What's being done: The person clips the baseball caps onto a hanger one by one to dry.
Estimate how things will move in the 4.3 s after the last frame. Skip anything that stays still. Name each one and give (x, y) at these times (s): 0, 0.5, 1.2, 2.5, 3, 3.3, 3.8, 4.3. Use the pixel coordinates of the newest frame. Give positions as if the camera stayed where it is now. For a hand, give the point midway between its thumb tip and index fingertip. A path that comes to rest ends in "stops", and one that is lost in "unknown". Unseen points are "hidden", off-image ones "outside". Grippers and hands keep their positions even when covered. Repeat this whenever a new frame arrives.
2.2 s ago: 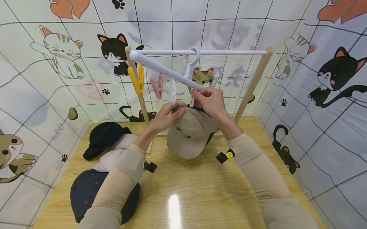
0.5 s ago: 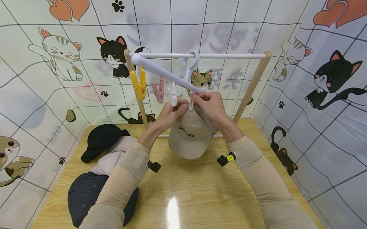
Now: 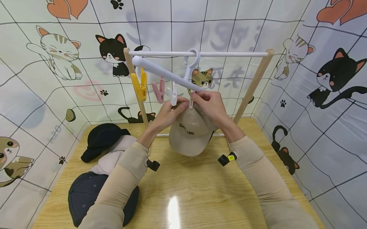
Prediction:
navy baseball cap: (93, 197) (93, 197) (93, 197) (93, 197) (93, 197) (93, 197) (93, 197) (104, 202)
left hand: (190, 103) (191, 102) (180, 108) (141, 137) (124, 146) (110, 153) (89, 168) (82, 184)
right hand: (193, 96) (193, 96) (194, 96) (194, 95) (183, 95) (178, 93) (173, 92) (172, 92)

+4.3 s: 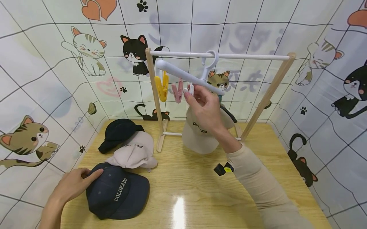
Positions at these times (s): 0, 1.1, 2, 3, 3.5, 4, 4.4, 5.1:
navy baseball cap: (117, 191) (124, 192) (130, 198) (152, 166) (173, 153) (186, 144) (192, 142) (194, 136)
white hanger with colored clips: (192, 78) (193, 78) (193, 80) (193, 83) (194, 85) stops
left hand: (98, 172) (111, 165) (121, 164) (150, 144) (170, 133) (182, 124) (188, 122) (188, 115)
right hand: (188, 91) (189, 91) (190, 93) (189, 95) (189, 96) (191, 96) (192, 96) (194, 96)

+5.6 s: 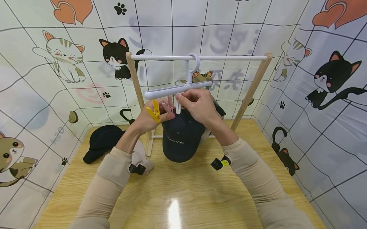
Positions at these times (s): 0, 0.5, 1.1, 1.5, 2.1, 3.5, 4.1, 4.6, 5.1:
left hand: (176, 115) (176, 112) (177, 110) (176, 111) (175, 110) (142, 125) (126, 144) (120, 157) (124, 171)
right hand: (179, 98) (180, 99) (180, 100) (180, 100) (180, 99) (184, 98) (186, 98) (176, 101) (169, 101)

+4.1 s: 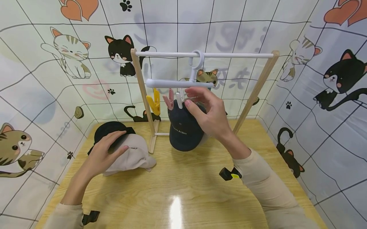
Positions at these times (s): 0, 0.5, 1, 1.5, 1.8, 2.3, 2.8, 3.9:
pale pink baseball cap: (132, 155) (132, 155) (132, 155) (132, 154) (132, 153) (133, 152) (131, 153) (136, 162)
left hand: (129, 140) (123, 154) (127, 166) (128, 167) (126, 165) (121, 158) (117, 153) (134, 139)
right hand: (189, 96) (179, 99) (172, 99) (168, 97) (167, 96) (166, 95) (166, 98) (168, 100)

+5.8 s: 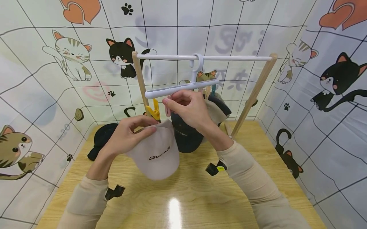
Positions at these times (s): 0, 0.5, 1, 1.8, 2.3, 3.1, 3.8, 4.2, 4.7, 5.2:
pale pink baseball cap: (155, 151) (158, 155) (174, 150) (177, 144) (177, 142) (178, 141) (177, 141) (178, 140) (178, 138) (169, 136)
left hand: (158, 128) (154, 133) (164, 129) (167, 121) (168, 119) (169, 115) (168, 114) (167, 112) (165, 111) (152, 109)

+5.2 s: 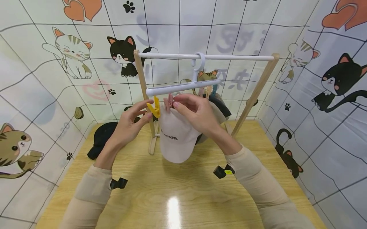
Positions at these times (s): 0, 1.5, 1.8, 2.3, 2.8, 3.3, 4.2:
black baseball cap: (104, 137) (104, 137) (116, 134) (115, 133) (114, 133) (118, 137) (128, 156)
left hand: (154, 108) (121, 136) (121, 137) (120, 138) (116, 139) (118, 140) (129, 141)
right hand: (176, 102) (168, 111) (159, 110) (152, 102) (145, 98) (144, 96) (148, 100)

